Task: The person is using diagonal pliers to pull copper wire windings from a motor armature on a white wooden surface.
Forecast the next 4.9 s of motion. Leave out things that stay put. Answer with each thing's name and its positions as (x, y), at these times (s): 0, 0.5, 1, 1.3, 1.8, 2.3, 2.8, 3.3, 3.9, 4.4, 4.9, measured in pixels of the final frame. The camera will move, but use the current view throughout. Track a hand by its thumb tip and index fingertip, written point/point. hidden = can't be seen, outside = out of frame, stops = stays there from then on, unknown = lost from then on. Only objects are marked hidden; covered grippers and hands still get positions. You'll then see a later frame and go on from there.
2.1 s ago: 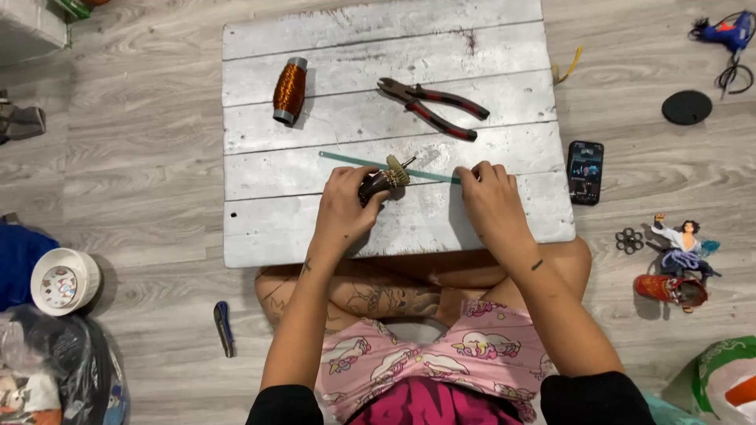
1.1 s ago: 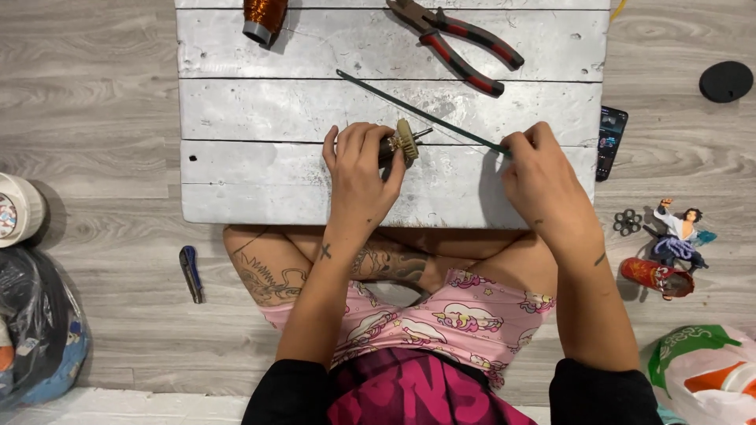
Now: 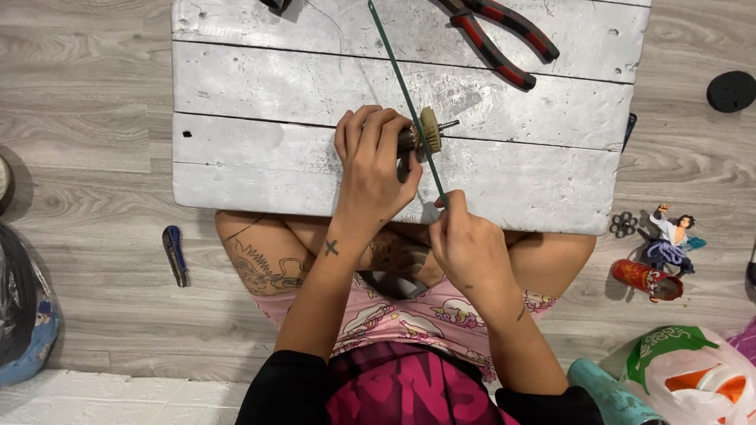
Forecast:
teal hacksaw blade: (412, 112) (411, 107) (408, 103) (408, 96) (404, 86) (405, 80) (422, 143) (437, 177) (407, 85) (415, 113) (433, 163)
right hand: (443, 218)/(442, 209) (439, 216)/(436, 187) (435, 206)/(433, 197) (439, 199)/(436, 189) (432, 171)/(437, 179) (428, 169)/(431, 177) (441, 233)/(449, 238) (451, 261)/(461, 269) (429, 189)/(434, 195) (441, 201)/(447, 203) (450, 249)/(459, 251)

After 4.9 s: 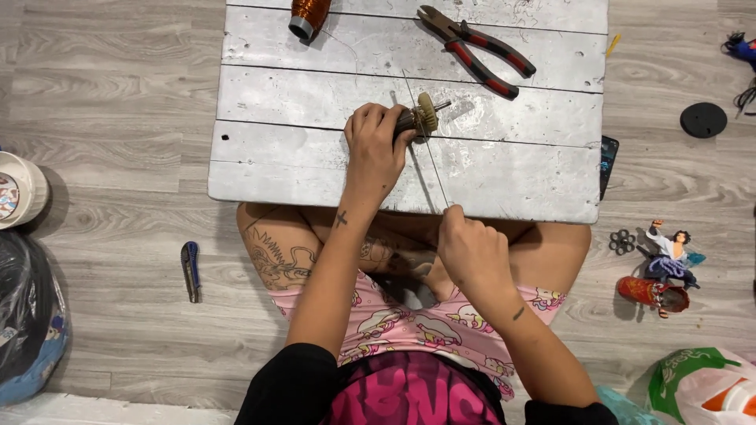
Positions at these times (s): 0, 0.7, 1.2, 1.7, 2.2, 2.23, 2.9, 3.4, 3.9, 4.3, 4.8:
teal hacksaw blade: (430, 151) (430, 145) (423, 126) (415, 99) (432, 144) (431, 142) (433, 156) (419, 114) (437, 162) (444, 180) (410, 89)
right hand: (451, 225)/(459, 229) (453, 216)/(462, 223) (445, 201)/(450, 206) (440, 165)/(444, 173) (454, 216)/(465, 225) (452, 211)/(463, 220) (453, 229)/(463, 239) (441, 179)/(450, 199) (455, 232)/(466, 244) (464, 244)/(473, 262) (434, 156)/(444, 176)

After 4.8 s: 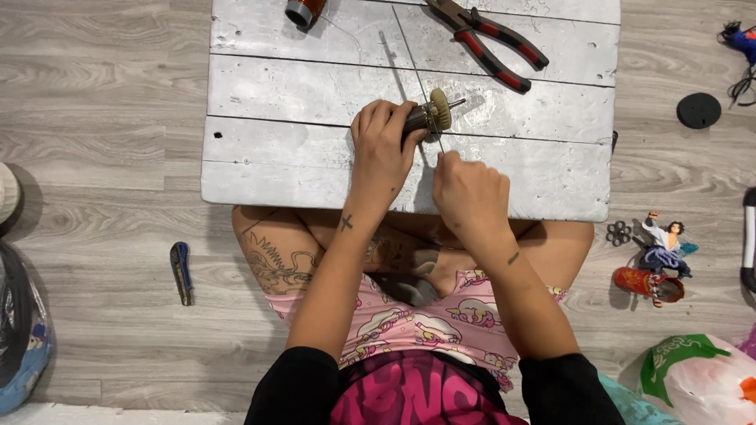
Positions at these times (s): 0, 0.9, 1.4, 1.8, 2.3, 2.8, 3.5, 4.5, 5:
motor armature with beige fan: (415, 118) (421, 134) (422, 135) (428, 129) (427, 130) (424, 132) (429, 136) stops
teal hacksaw blade: (421, 87) (521, 187) (508, 213) (510, 210) (507, 213) (528, 196) (475, 143) (487, 207) (500, 221)
left hand: (424, 130)/(414, 108) (437, 149)/(423, 107) (434, 150)/(424, 117) (437, 140)/(429, 114) (436, 140)/(429, 116) (434, 145)/(426, 123) (436, 148)/(431, 126) (435, 147)/(429, 123) (433, 147)/(429, 119)
right hand: (445, 158)/(454, 178) (525, 246)/(529, 266) (505, 270)/(515, 289) (500, 269)/(506, 279) (496, 269)/(501, 275) (512, 233)/(509, 243) (466, 224)/(458, 167) (478, 285)/(474, 225) (485, 284)/(483, 238)

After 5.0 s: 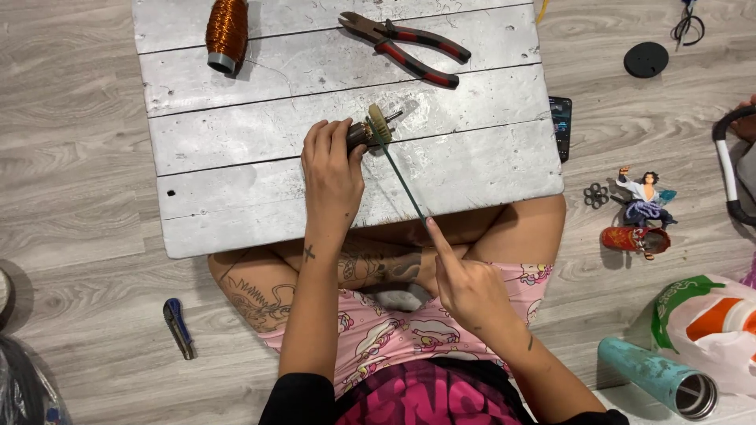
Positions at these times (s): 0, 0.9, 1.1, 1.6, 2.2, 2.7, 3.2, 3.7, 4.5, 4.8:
motor armature with beige fan: (356, 135) (361, 146) (360, 154) (360, 156) (357, 153) (382, 161) (385, 152) (356, 119) (373, 96) (382, 99)
teal hacksaw blade: (408, 194) (457, 176) (457, 165) (454, 133) (454, 124) stops
red and black diagonal pliers: (396, 42) (396, 42) (396, 42) (396, 42) (396, 42) (396, 42) (396, 42) (408, 41) (396, 140) (420, 143)
left hand: (361, 144)/(350, 119) (376, 157)/(369, 125) (372, 170)/(356, 133) (368, 173)/(353, 133) (360, 173)/(352, 145) (376, 180)/(368, 158) (383, 170)/(364, 134) (343, 123)/(356, 105) (377, 141)/(374, 104) (383, 144)/(384, 107)
right hand: (441, 261)/(428, 218) (492, 225)/(483, 191) (487, 217)/(480, 186) (464, 186)/(458, 148) (399, 165)/(375, 117) (423, 169)/(414, 139) (421, 165)/(406, 166) (432, 76)/(442, 33) (411, 184)/(406, 166) (428, 193)/(420, 169)

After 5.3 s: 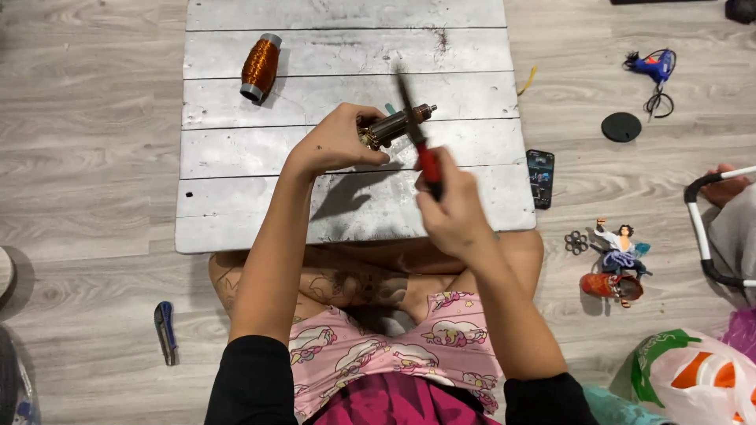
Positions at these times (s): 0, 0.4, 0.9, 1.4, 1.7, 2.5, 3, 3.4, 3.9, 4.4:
motor armature with beige fan: (387, 128) (382, 122) (377, 128) (372, 134) (364, 133) (370, 128) (367, 130) (370, 136) stops
red and black diagonal pliers: (421, 142) (419, 143) (412, 165) (396, 152) (390, 144) (400, 141) (399, 139) (394, 153) (402, 149) (409, 133)
left hand: (386, 161)/(390, 133) (380, 153)/(382, 128) (386, 145)/(368, 129) (371, 130)/(343, 112) (358, 147)/(341, 116) (357, 149)/(339, 115) (364, 158)/(337, 108) (362, 159)/(344, 113) (362, 165)/(345, 121) (362, 156)/(346, 121)
right hand: (420, 195)/(416, 170) (429, 192)/(427, 172) (424, 210)/(420, 205) (407, 189)/(403, 199) (403, 182)/(405, 197) (417, 191)/(411, 197) (405, 196)/(408, 190) (403, 198)/(410, 209) (405, 202)/(410, 208) (410, 184)/(403, 193)

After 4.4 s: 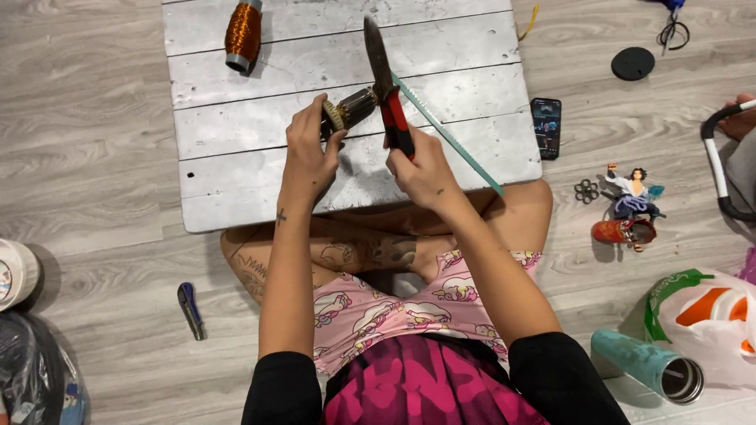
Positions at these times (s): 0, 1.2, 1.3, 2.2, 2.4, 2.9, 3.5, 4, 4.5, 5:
motor armature with beige fan: (357, 106) (352, 104) (354, 104) (353, 102) (358, 91) (367, 84) (365, 51) (359, 59) (338, 49) (306, 36)
red and black diagonal pliers: (389, 94) (459, 56) (520, 50) (449, 76) (449, 73) (449, 79) (449, 79) (449, 79) (446, 69) (389, 7)
left hand: (346, 129)/(325, 93) (340, 129)/(315, 94) (340, 130)/(315, 93) (333, 122)/(324, 90) (332, 112)/(327, 75) (338, 66)/(343, 64) (370, 73)/(394, 54) (360, 67)/(381, 74) (342, 48)/(361, 59) (299, 33)/(333, 49)
right hand: (396, 149)/(389, 160) (451, 135)/(446, 88) (497, 93)/(467, 73) (457, 102)/(471, 66) (456, 100)/(473, 67) (408, 107)/(405, 80) (363, 102)/(349, 100) (472, 147)/(481, 125) (447, 84)/(465, 91) (395, 34)/(394, 29)

